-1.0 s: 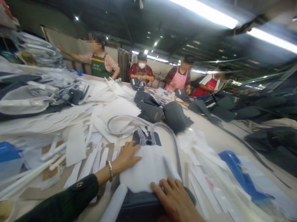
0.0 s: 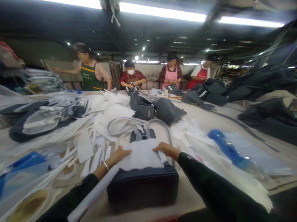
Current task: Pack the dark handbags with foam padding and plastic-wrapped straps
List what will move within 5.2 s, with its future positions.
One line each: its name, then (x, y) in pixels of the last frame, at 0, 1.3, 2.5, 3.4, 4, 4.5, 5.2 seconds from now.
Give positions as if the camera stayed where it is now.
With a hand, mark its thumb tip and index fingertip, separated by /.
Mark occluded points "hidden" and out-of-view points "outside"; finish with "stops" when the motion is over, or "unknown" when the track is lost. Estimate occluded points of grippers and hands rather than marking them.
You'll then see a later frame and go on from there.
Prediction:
dark handbag: (143, 176) outside (143, 212) hidden hidden hidden hidden
white foam sheet: (141, 155) outside (146, 214) outside stops
plastic-wrapped strap: (162, 123) (162, 123) hidden (150, 145) (129, 125) (127, 119) (125, 123)
small white foam strip: (163, 158) outside outside outside outside outside hidden
right hand: (153, 151)/(156, 150) (176, 213)/(177, 211) unknown

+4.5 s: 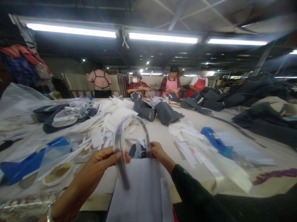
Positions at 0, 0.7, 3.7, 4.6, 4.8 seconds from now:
plastic-wrapped strap: (131, 118) (127, 120) (133, 152) (144, 159) (146, 162)
left hand: (123, 152)/(127, 154) (129, 148)/(132, 149) (139, 158)/(148, 160) (149, 160)/(152, 162) (147, 157)/(153, 161)
right hand: (147, 151)/(148, 148) (141, 158)/(134, 175) (143, 178)/(141, 169) (143, 189)/(138, 179) (146, 185)/(141, 180)

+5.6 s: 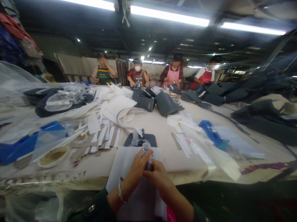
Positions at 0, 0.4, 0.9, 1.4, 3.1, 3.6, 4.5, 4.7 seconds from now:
plastic-wrapped strap: (148, 154) (145, 157) (146, 158) (148, 168) (146, 171) stops
small white foam strip: (160, 204) (160, 204) (160, 204) (161, 181) (149, 188) (148, 189) (147, 190) (146, 191)
brown cardboard strip: (176, 141) (176, 141) (176, 141) (176, 141) (176, 141) (176, 141) (170, 170) (163, 178)
left hand: (151, 150)/(152, 152) (148, 146)/(151, 155) (149, 160)/(150, 161) (154, 172)/(152, 171) (154, 194)/(154, 182) unknown
right hand: (143, 174)/(140, 166) (147, 174)/(140, 176) (150, 173)/(140, 170) (159, 190)/(166, 164) (157, 204)/(156, 200) (178, 139)/(176, 137) (178, 165)/(182, 165) (171, 174)/(176, 175)

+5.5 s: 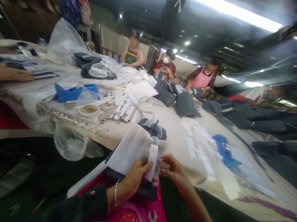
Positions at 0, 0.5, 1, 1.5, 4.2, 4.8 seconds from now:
small white foam strip: (152, 162) (150, 166) (149, 170) (149, 172) (157, 158) (154, 162)
brown cardboard strip: (162, 165) (147, 158) (146, 160) hidden (159, 160) (156, 160)
left hand: (153, 161)/(156, 169) (154, 158)/(157, 167) (152, 160)/(157, 170) (155, 159)/(156, 169) (159, 160)/(150, 158) (156, 159)/(149, 149)
right hand: (161, 169)/(162, 162) (156, 157)/(154, 163) (150, 157)/(149, 159) (148, 159)/(146, 158) (230, 167)/(230, 173) (156, 161)/(154, 165)

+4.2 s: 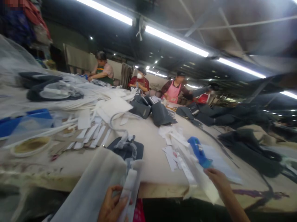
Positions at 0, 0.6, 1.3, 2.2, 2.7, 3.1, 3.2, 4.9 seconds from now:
plastic-wrapped strap: (129, 176) (106, 193) (109, 192) (107, 193) (113, 189) (118, 181) (118, 180) (127, 175)
small white foam strip: (129, 188) (125, 196) (128, 189) (127, 191) (127, 193) (127, 191) (127, 190) (142, 182)
left hand: (129, 192)/(123, 190) (124, 193)/(119, 179) (125, 195)/(119, 194) (126, 194)/(120, 195) (125, 196)/(121, 192) (127, 196)/(128, 191) (127, 196)/(129, 190) (71, 179)/(78, 179)
right hand: (204, 169)/(205, 176) (127, 194)/(125, 201) (135, 191)/(135, 196) (128, 194)/(125, 201) (138, 203)/(136, 199) (133, 195)/(133, 186) (131, 193)/(131, 184) (138, 195)/(136, 190)

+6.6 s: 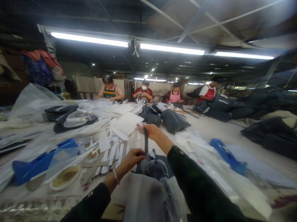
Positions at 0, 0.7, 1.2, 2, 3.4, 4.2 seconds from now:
plastic-wrapped strap: (146, 133) (148, 130) (149, 129) (153, 120) (151, 133) (146, 152)
left hand: (147, 156)/(145, 157) (147, 164)/(151, 156) (152, 162)/(152, 159) (137, 114)/(137, 114) (150, 161)/(145, 169) (149, 164)/(157, 172)
right hand: (143, 125)/(140, 124) (142, 124)/(141, 121) (145, 124)/(146, 123) (160, 122)/(159, 120) (159, 123)/(158, 121) (147, 140)/(143, 145)

